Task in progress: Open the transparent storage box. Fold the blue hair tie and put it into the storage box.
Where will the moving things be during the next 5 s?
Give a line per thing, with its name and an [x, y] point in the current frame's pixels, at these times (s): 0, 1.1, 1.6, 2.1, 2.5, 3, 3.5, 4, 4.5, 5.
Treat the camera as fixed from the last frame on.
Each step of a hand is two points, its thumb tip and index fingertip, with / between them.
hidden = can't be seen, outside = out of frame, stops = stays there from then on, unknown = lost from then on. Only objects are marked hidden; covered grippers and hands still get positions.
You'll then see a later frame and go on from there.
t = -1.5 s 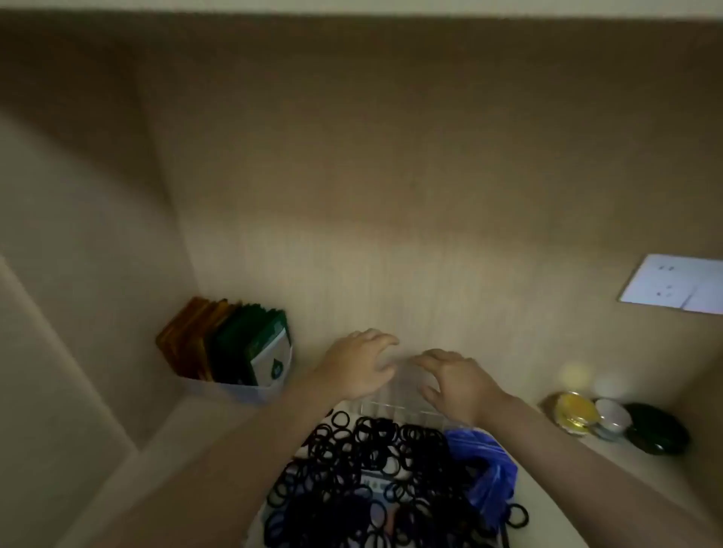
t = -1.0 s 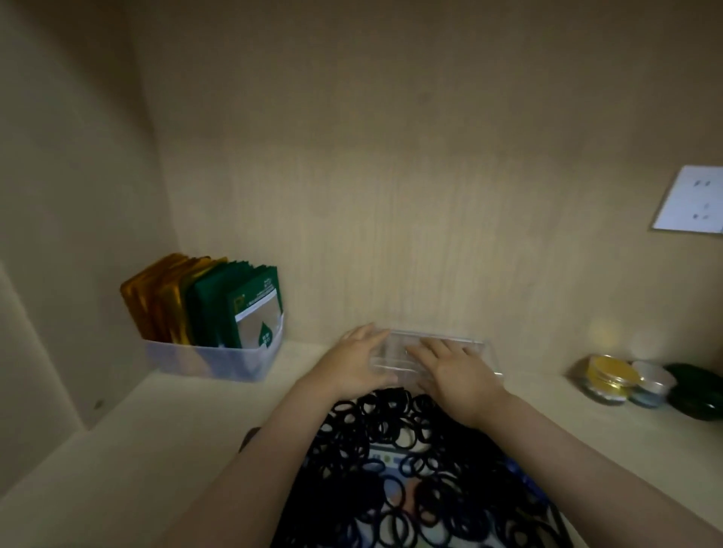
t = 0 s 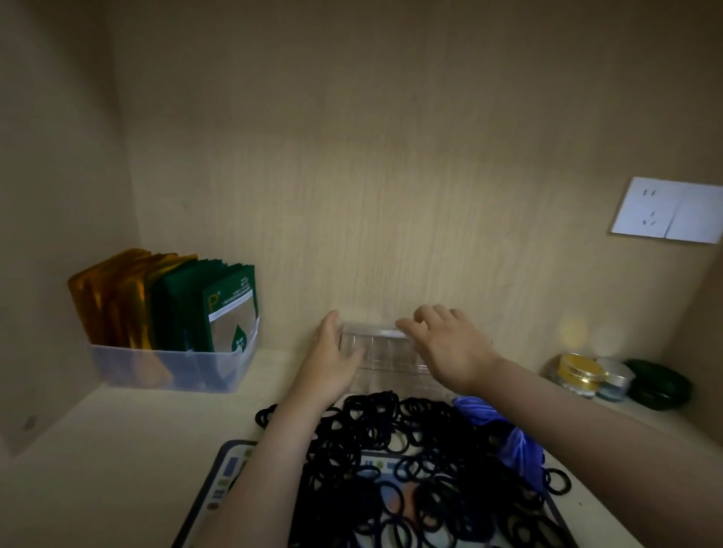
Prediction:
transparent storage box lid: [395, 336] [409, 320] [413, 316] stops
blue satin hair tie: [508, 438] [508, 438] [508, 438] [521, 451] [477, 393] [415, 362] [410, 365] [396, 359] [391, 346] [399, 333]
left hand: [367, 345]/[336, 306] [335, 373]/[368, 346] [457, 384]/[474, 382] [505, 408]/[515, 414] [449, 314]/[462, 323] [404, 296]/[415, 319] [400, 346]/[403, 327] [403, 332]/[403, 325] [397, 303]/[396, 311] [391, 326]/[387, 295]
right hand: [419, 342]/[402, 323] [423, 375]/[417, 337] [506, 412]/[500, 401] [520, 429]/[503, 413] [471, 377]/[471, 380] [417, 325]/[404, 330] [418, 322]/[416, 327] [411, 326]/[413, 303] [401, 335]/[395, 335] [413, 330]/[404, 319]

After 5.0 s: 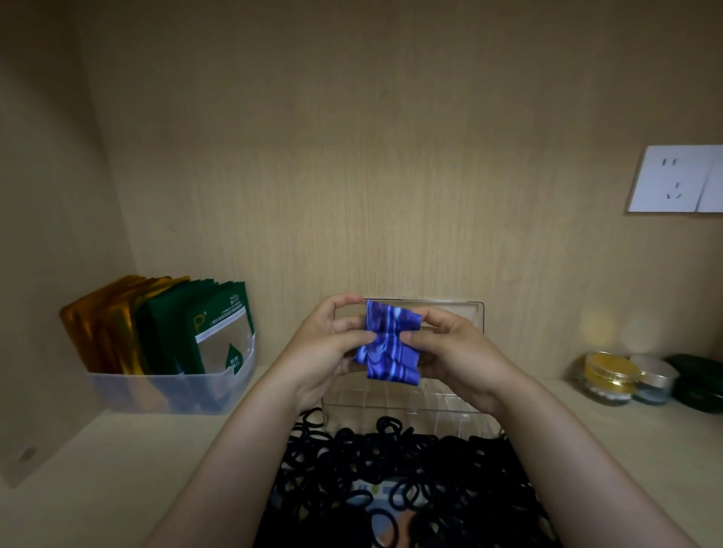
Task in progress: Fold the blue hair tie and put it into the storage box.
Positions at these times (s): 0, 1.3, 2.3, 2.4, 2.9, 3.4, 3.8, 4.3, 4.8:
blue satin hair tie: [391, 342] [390, 340] [359, 366] [361, 362] [342, 364] [341, 370] [334, 385] [332, 381] [330, 397]
left hand: [376, 336]/[371, 303] [375, 338]/[387, 330] [350, 357]/[362, 356] [351, 363]/[357, 358] [331, 358]/[338, 365] [314, 374]/[324, 359] [315, 386]/[323, 375] [318, 387]/[329, 377] [325, 388]/[330, 381]
right hand: [401, 338]/[390, 327] [408, 341]/[391, 332] [377, 364]/[365, 354] [372, 360]/[360, 340] [345, 360]/[339, 362] [342, 367]/[351, 363] [328, 369]/[340, 370] [350, 376]/[342, 379] [337, 368]/[347, 384]

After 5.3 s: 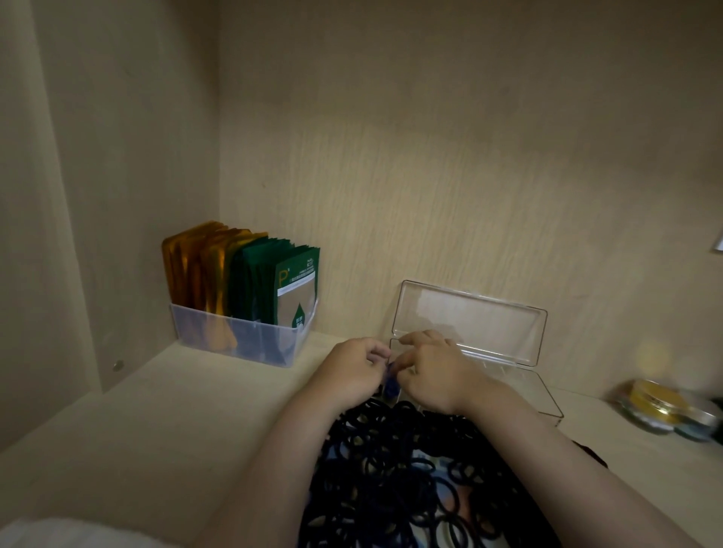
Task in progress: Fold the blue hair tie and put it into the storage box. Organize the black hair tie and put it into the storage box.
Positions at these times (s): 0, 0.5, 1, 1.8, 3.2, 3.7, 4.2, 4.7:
bunch of black hair ties: hidden [406, 415] [399, 419] [415, 387] [422, 375] [399, 371] [374, 369] [414, 373]
left hand: [383, 356]/[395, 353] [392, 402]/[403, 402] [387, 412]/[390, 413] [420, 379]/[427, 376] [429, 370]/[436, 369] [400, 369]/[412, 360] [369, 361]/[388, 347] [399, 372]/[412, 362]
right hand: [396, 369]/[380, 369] [420, 408]/[398, 399] [411, 420]/[409, 412] [413, 379]/[417, 374] [423, 365]/[422, 380] [416, 366]/[417, 371] [391, 453]/[374, 423] [423, 378]/[414, 370]

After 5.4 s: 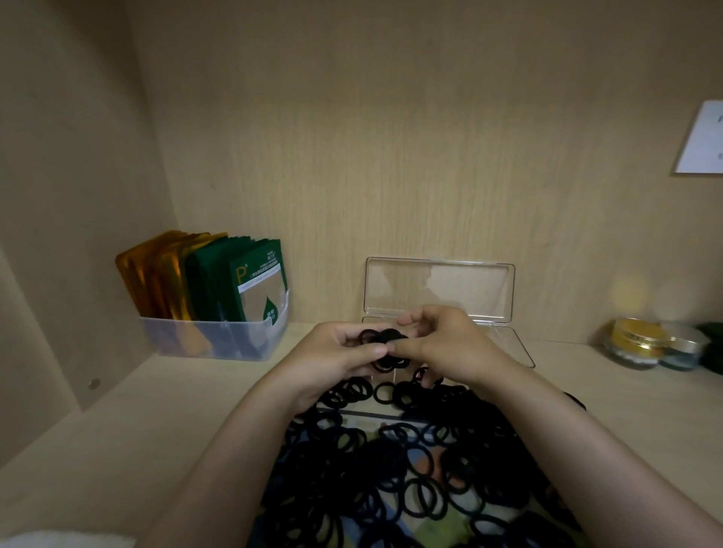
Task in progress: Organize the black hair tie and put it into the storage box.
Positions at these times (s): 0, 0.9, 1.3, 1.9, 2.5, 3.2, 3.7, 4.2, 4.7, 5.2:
bunch of black hair ties: [385, 348] [384, 334] [386, 358] [381, 365] [384, 352] [384, 352] [384, 352] [384, 352] hidden hidden
bunch of black hair ties: hidden hidden hidden hidden [332, 376] [344, 350] [350, 344] [330, 393] [323, 370] [332, 365]
left hand: [387, 351]/[396, 329] [358, 342]/[363, 311] [371, 353]/[369, 309] [362, 347]/[371, 322] [318, 383]/[334, 372] [337, 344]/[338, 347] [338, 330]/[353, 340] [295, 380]/[300, 373] [308, 362]/[307, 356] [329, 366]/[338, 351]
right hand: [386, 346]/[394, 330] [379, 326]/[392, 337] [374, 358]/[392, 341] [390, 351]/[382, 360] [345, 399]/[344, 387] [355, 348]/[343, 341] [351, 339]/[344, 336] [336, 394]/[327, 384] [337, 361]/[327, 367] [332, 358]/[334, 340]

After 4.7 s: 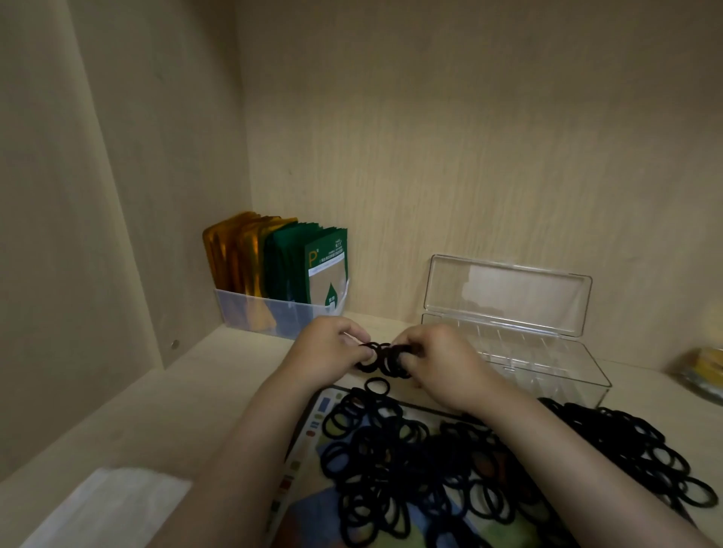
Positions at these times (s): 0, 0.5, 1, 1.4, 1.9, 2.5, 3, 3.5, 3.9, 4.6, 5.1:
bunch of black hair ties: [386, 359] [399, 356] [405, 370] [399, 368] [404, 362] [419, 364] [415, 356] [430, 359] [446, 322] [449, 316] [441, 332]
left hand: [371, 350]/[370, 344] [397, 356]/[404, 342] [368, 395]/[373, 391] [362, 376]/[370, 380] [389, 349]/[403, 356] [404, 396]/[385, 414] [407, 357]/[413, 359] [418, 352]/[430, 348] [434, 311]/[440, 304] [425, 318]/[434, 300] [432, 332]/[439, 310]
right hand: [402, 353]/[391, 357] [399, 349]/[401, 332] [405, 366]/[398, 363] [400, 366]/[389, 360] [406, 359]/[399, 352] [423, 359]/[412, 356] [418, 356]/[410, 351] [421, 356]/[427, 334] [443, 313]/[435, 323] [442, 313]/[451, 313] [438, 324]/[455, 332]

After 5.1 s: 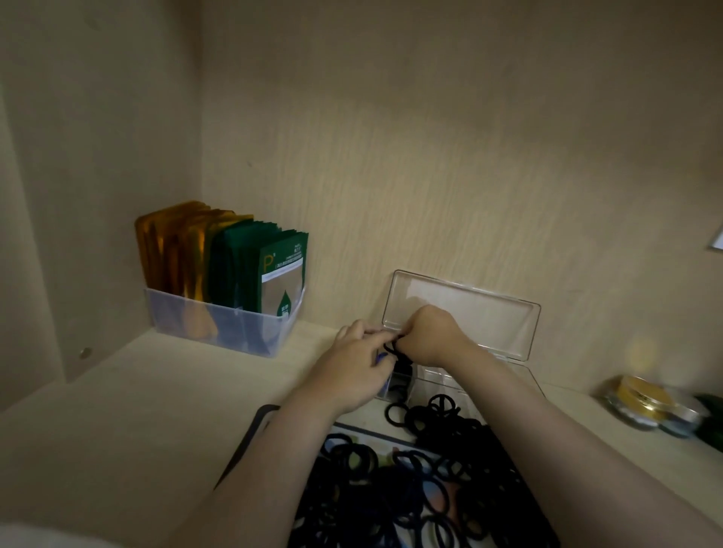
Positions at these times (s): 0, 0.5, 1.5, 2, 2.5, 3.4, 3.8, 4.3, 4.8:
single black hair tie: hidden hidden [396, 342] [417, 329] [439, 365] hidden hidden hidden hidden
bunch of black hair ties: hidden hidden hidden hidden hidden [428, 424] [379, 382] [415, 389] [398, 390]
left hand: [391, 352]/[399, 328] [392, 350]/[397, 321] [393, 355]/[404, 329] [395, 330]/[416, 310] [406, 360]/[418, 334] [426, 420]/[434, 401] [377, 376]/[386, 379] [407, 370]/[415, 377] [387, 383]/[409, 381]
right hand: [396, 342]/[413, 351] [410, 360]/[413, 375] [406, 343]/[395, 352] [419, 328]/[421, 331] [439, 353]/[447, 366] [437, 427]/[440, 415] [432, 403]/[421, 381] [416, 385]/[413, 371] [408, 389]/[405, 382]

